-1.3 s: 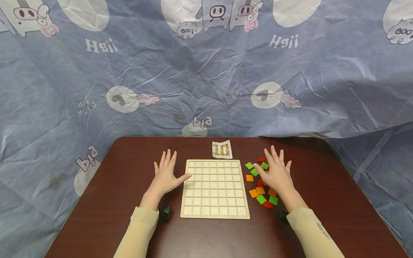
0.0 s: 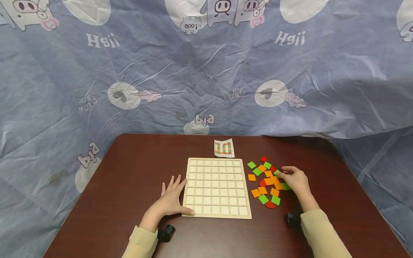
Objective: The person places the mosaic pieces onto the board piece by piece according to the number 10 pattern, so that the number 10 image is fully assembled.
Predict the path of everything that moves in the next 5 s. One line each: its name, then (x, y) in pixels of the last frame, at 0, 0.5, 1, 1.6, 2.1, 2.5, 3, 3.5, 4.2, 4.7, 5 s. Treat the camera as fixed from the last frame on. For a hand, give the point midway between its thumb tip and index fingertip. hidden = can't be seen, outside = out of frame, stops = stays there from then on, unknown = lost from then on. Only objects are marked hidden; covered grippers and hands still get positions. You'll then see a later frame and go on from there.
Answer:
green square tile: (277, 173) (278, 174) (279, 173) (272, 166) (239, 164) (205, 165) (195, 167) stops
right hand: (285, 171) (283, 173) (284, 173) (276, 166) (245, 163) (211, 164) (199, 165) (197, 167) (196, 168) (198, 167) (201, 165)

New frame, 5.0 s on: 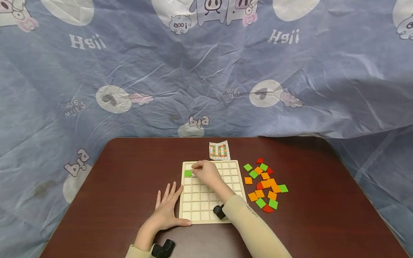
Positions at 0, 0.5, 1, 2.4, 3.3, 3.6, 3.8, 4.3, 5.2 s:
green square tile: (283, 188) (283, 188) (283, 188) (287, 190) (245, 165) (226, 162) (212, 164) (196, 170) (195, 174)
right hand: (196, 169) (239, 154) (284, 163) (288, 192) (251, 165) (230, 162) (216, 163) (200, 169) (200, 173)

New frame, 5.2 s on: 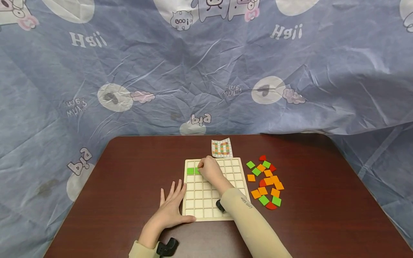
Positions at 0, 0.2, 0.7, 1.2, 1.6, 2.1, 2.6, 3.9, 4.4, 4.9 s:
orange square tile: (274, 179) (274, 179) (274, 179) (275, 179) (275, 179) (276, 179) (277, 181) (250, 166) (207, 171) (198, 176)
right hand: (202, 170) (202, 170) (207, 164) (262, 161) (277, 175) (278, 180) (280, 181) (253, 166) (211, 170) (201, 176)

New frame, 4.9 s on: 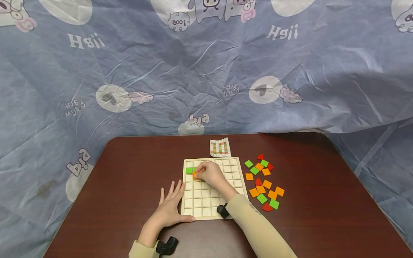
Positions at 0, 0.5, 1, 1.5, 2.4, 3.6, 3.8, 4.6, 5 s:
orange square tile: (267, 184) (267, 184) (267, 184) (267, 184) (268, 185) (260, 172) (250, 171) (211, 171) (201, 177)
right hand: (199, 175) (200, 177) (205, 172) (235, 162) (271, 182) (262, 174) (254, 170) (215, 170) (204, 176)

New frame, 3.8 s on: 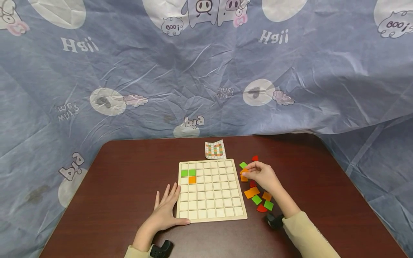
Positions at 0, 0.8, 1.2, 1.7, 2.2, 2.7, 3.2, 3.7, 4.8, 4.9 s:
orange square tile: (245, 172) (206, 173) (196, 179) (192, 186) stops
right hand: (248, 172) (210, 172) (199, 178) (196, 185) (196, 187) (196, 187) (203, 177) (238, 166) (277, 191) (277, 192)

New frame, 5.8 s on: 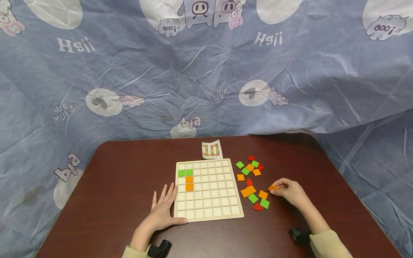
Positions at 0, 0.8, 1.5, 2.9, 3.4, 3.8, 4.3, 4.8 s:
orange square tile: (274, 188) (242, 177) (204, 185) (190, 195) stops
right hand: (276, 190) (245, 179) (208, 185) (193, 195) (196, 189) (218, 170) (253, 163) (260, 170)

